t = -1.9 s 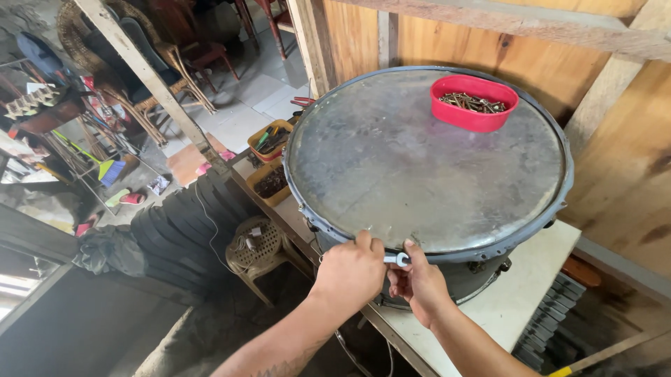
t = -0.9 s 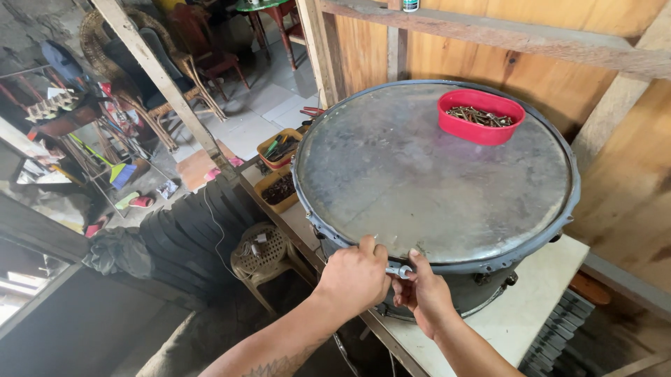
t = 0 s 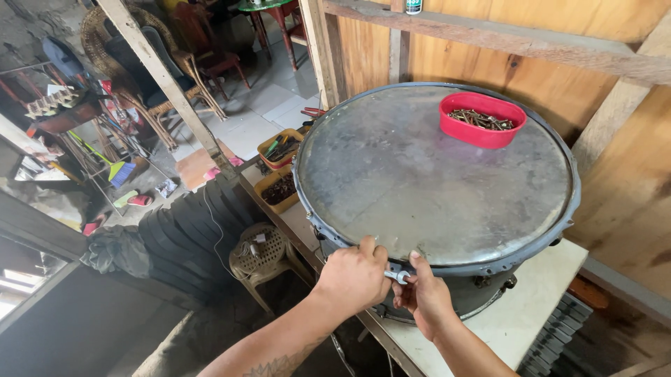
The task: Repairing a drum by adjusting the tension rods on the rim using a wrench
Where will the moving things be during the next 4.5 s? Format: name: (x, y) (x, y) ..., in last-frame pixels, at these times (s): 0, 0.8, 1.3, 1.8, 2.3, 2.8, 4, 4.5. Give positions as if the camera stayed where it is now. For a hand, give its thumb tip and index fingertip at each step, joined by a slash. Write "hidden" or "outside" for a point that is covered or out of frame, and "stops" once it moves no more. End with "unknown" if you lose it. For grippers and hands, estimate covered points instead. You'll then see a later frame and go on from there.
left hand: (383, 273)/(374, 263) (384, 271)/(375, 265) (386, 264)/(375, 260) (382, 273)/(371, 258) (384, 266)/(374, 259) (387, 264)/(378, 265) (396, 263)/(378, 257) (388, 267)/(375, 257)

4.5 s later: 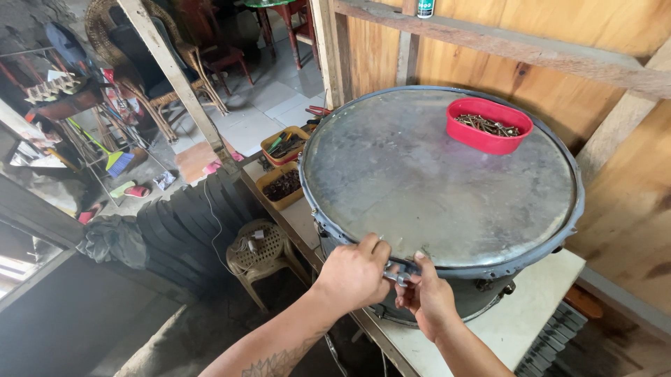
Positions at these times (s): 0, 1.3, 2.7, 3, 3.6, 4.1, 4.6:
left hand: (393, 266)/(381, 255) (394, 261)/(381, 256) (386, 271)/(396, 245) (378, 273)/(383, 262) (385, 271)/(377, 252) (382, 276)/(381, 253) (387, 269)/(376, 251)
right hand: (417, 253)/(395, 279) (418, 253)/(400, 280) (418, 253)/(412, 284) (418, 252)/(400, 282) (419, 252)/(394, 275) stops

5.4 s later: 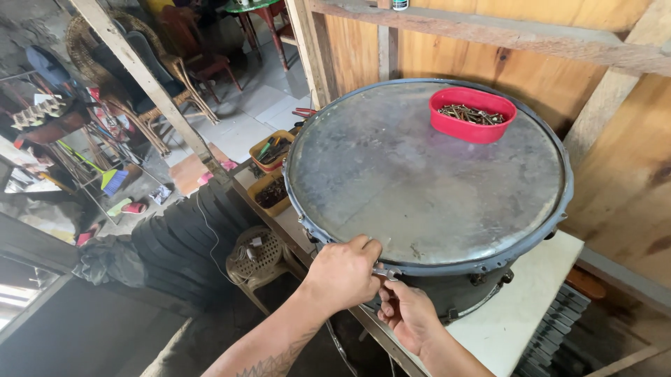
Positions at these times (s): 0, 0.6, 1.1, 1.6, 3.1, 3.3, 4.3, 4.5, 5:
left hand: (372, 270)/(367, 260) (377, 265)/(363, 262) (371, 267)/(366, 265) (366, 271)/(367, 259) (383, 259)/(367, 261) (371, 279)/(367, 261) (365, 277)/(367, 257) (362, 274)/(362, 264) (376, 272)/(361, 258)

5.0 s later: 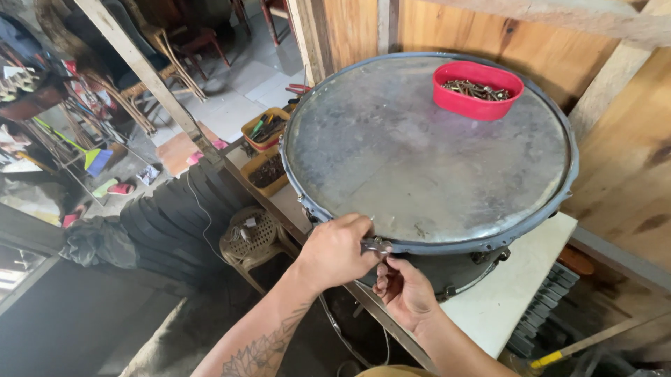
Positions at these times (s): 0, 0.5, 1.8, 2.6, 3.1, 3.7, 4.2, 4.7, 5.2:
silver combination wrench: (372, 245) (366, 247) (336, 211) (324, 242) (352, 263) (330, 261) (333, 241) (362, 109) (374, 101)
red plastic tub of bolts: (477, 91) (477, 91) (477, 91) (477, 91) (477, 91) (477, 91) (477, 91) (477, 93) (469, 155)
metal tension rod: (385, 250) (379, 248) hidden (371, 257) (386, 243) (372, 258) (386, 242) (402, 112) (402, 103)
left hand: (380, 250)/(364, 237) (369, 253)/(376, 233) (350, 205)/(344, 212) (353, 236)/(352, 247) (369, 241)/(370, 249) (356, 253)/(361, 259) (368, 237)/(373, 251) (390, 118)/(390, 118) (393, 106)/(391, 106)
right hand: (388, 259)/(385, 264) (389, 261)/(383, 265) (378, 254)/(380, 240) (378, 269)/(377, 262) (405, 246)/(396, 239) (376, 269)/(365, 246) (376, 260)/(365, 212) (474, 141)/(483, 110) (390, 219)/(393, 183)

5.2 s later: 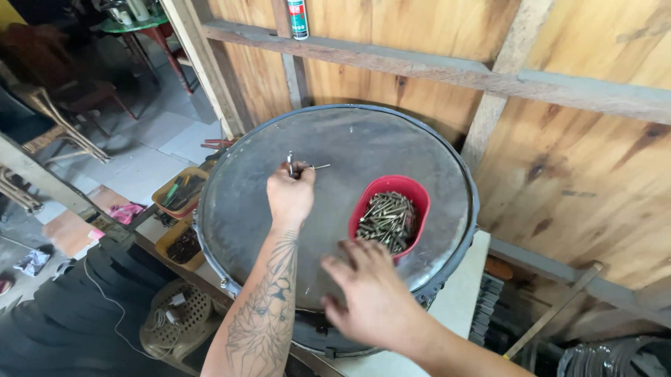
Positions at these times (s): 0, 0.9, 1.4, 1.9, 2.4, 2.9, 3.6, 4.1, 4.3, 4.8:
silver combination wrench: (290, 168) (309, 178) (319, 182) (319, 183) (327, 191) (339, 196) (336, 192) (337, 192) (342, 195) (335, 189)
red plastic tub of bolts: (389, 218) (363, 231) stops
metal tension rod: (319, 167) (326, 176) (332, 176) (330, 177) (347, 186) (368, 200) (377, 200) (377, 200) (379, 204) (375, 196)
brass-coloured bolt: hidden hidden hidden hidden (413, 198) (385, 201) (384, 198) (383, 199) (395, 211) (384, 210)
left hand: (311, 171)/(309, 171) (317, 180)/(316, 177) (324, 182)/(322, 178) (322, 183)/(321, 178) (334, 189)/(336, 185) (363, 203)/(365, 197) (366, 197)/(364, 193) (368, 198)/(366, 194) (370, 205)/(368, 199) (364, 193)/(361, 192)
right hand: (324, 302)/(320, 262) (392, 204)/(385, 202) (411, 204)/(401, 204) (410, 233)/(408, 227) (397, 205)/(402, 198) (388, 211)/(394, 196) (388, 205)/(395, 194) (392, 202)/(394, 187) (397, 195)/(392, 184) (387, 211)/(387, 213)

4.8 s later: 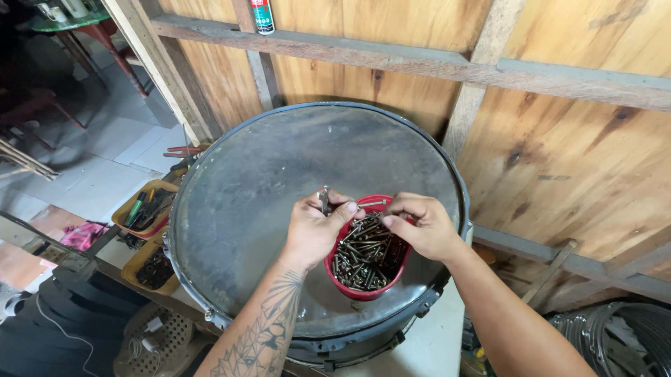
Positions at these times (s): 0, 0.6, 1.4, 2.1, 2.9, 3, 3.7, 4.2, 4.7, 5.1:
silver combination wrench: (325, 201) (325, 203) (301, 206) (158, 322) (239, 356) (264, 355) (303, 372) (307, 355) (316, 367) outside
large drum with blue-grey rim: (319, 230) (319, 230) (319, 230) (342, 224) (339, 233) (339, 230) (348, 228) stops
left hand: (357, 203)/(354, 201) (357, 204)/(354, 203) (321, 206)/(319, 197) (180, 306)/(176, 346) (257, 338)/(257, 375) (281, 337)/outside outside/(303, 359) (297, 364)/(304, 348) outside/(312, 359) outside
right hand: (383, 219)/(383, 221) (389, 221)/(387, 201) (361, 309)/(373, 288) (425, 356)/(459, 319) (415, 350)/(435, 294) (428, 326)/(441, 282) (366, 314)/(337, 355) (373, 307)/(337, 354) (373, 312)/(336, 355) (370, 315)/(334, 357)

